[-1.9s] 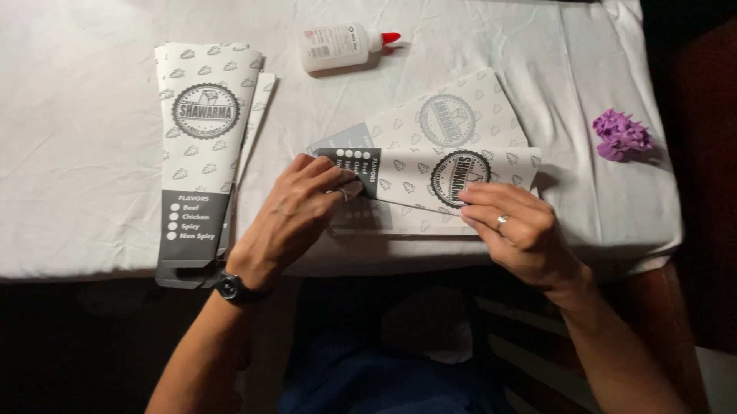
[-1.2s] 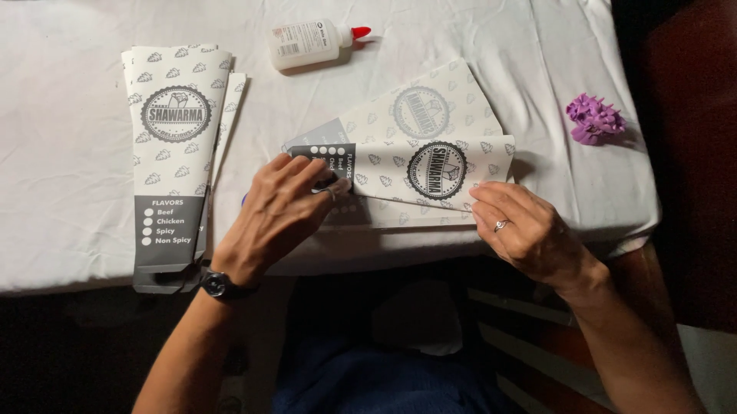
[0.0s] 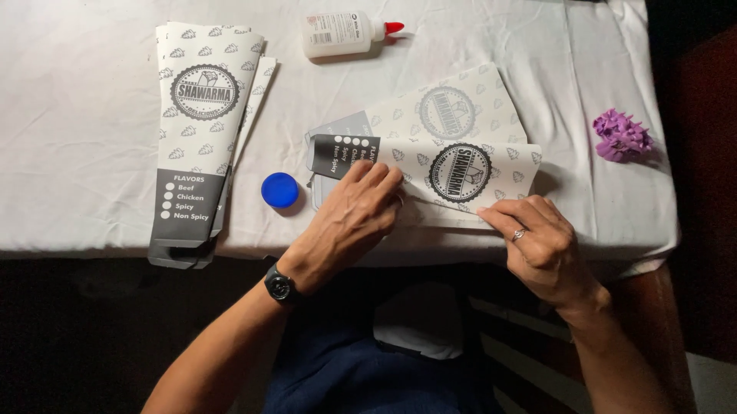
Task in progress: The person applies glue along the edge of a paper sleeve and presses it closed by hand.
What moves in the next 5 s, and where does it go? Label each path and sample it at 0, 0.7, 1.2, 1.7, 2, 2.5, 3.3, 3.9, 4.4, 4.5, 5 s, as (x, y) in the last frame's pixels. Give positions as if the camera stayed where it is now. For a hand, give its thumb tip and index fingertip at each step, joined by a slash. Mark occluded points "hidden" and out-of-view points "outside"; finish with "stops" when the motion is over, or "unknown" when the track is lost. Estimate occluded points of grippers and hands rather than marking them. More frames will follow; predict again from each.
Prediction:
folded shawarma paper sleeve: (428, 173) (435, 172) (413, 174) (410, 172) (409, 174) (421, 177) (427, 171) (421, 177) (422, 177) (425, 179) (420, 174)
small jar with blue lid: (280, 191) (280, 191) (385, 164) (393, 140) (497, 145) (432, 137) (562, 149) (471, 151) (372, 156) (476, 143) (551, 156)
left hand: (387, 203)/(389, 206) (425, 255)/(418, 204) (399, 224)/(424, 197) (395, 226)/(424, 193) (392, 225)/(425, 198) (415, 258)/(429, 201) (413, 252)/(430, 193) (422, 252)/(436, 212) (431, 250)/(435, 213) (452, 264)/(439, 202) (430, 201)/(436, 189)
right hand: (501, 216)/(481, 216) (350, 192)/(330, 183) (383, 181)/(366, 161) (389, 156)/(379, 140) (494, 166)/(485, 147) (422, 153)/(412, 141) (500, 224)/(501, 225) (455, 168)/(458, 150) (362, 173)/(356, 154) (461, 157)/(459, 135) (538, 160)/(546, 147)

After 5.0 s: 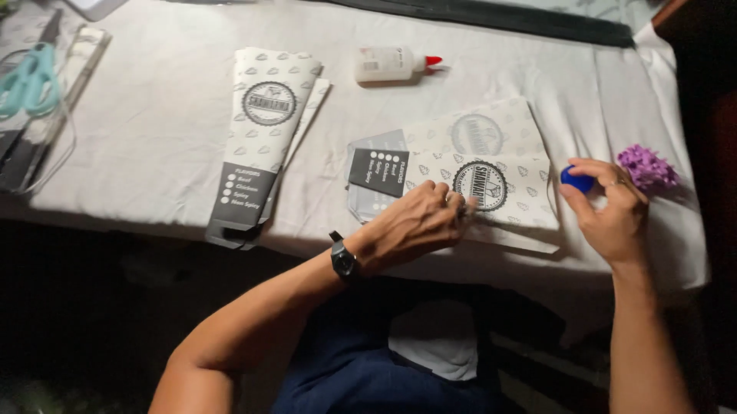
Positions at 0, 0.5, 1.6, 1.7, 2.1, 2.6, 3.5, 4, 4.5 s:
folded shawarma paper sleeve: (451, 182) (264, 125) stops
unfolded shawarma sleeve sheet: (451, 141) (451, 141) (451, 141) (451, 169) (452, 170) (451, 168) (450, 169) (451, 169) (455, 173)
left hand: (458, 210)/(464, 200) (253, 124)/(255, 136) (292, 175)/(245, 126) (290, 174)/(245, 126) (287, 163)/(241, 128) (304, 171)/(250, 108) (391, 209)/(384, 214) (389, 221)/(382, 211) (389, 208)/(385, 214)
right hand: (565, 184)/(573, 171) (580, 184)/(583, 173) (473, 236)/(477, 225) (471, 240)/(476, 225) (468, 233)/(476, 217) (483, 235)/(489, 230) (488, 224)/(490, 228) (489, 221)/(490, 227) (421, 227)/(426, 224)

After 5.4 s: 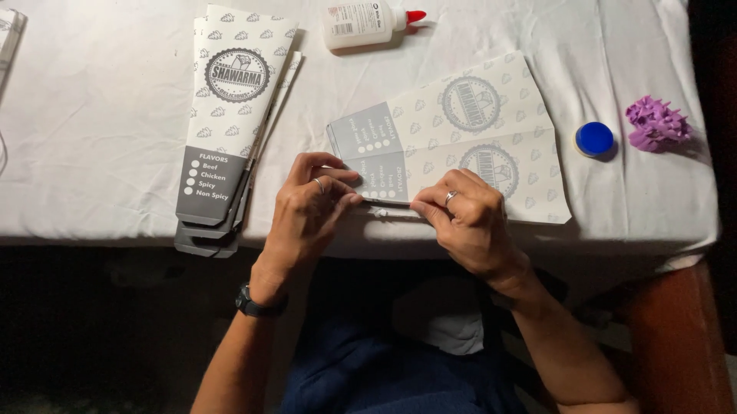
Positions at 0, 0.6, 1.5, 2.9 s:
left hand: (360, 194)/(348, 198) (362, 193)/(351, 195) (386, 231)/(403, 199) (375, 213)/(464, 199)
right hand: (412, 200)/(420, 205) (412, 194)/(418, 195) (454, 197)/(460, 207) (486, 203)/(495, 201)

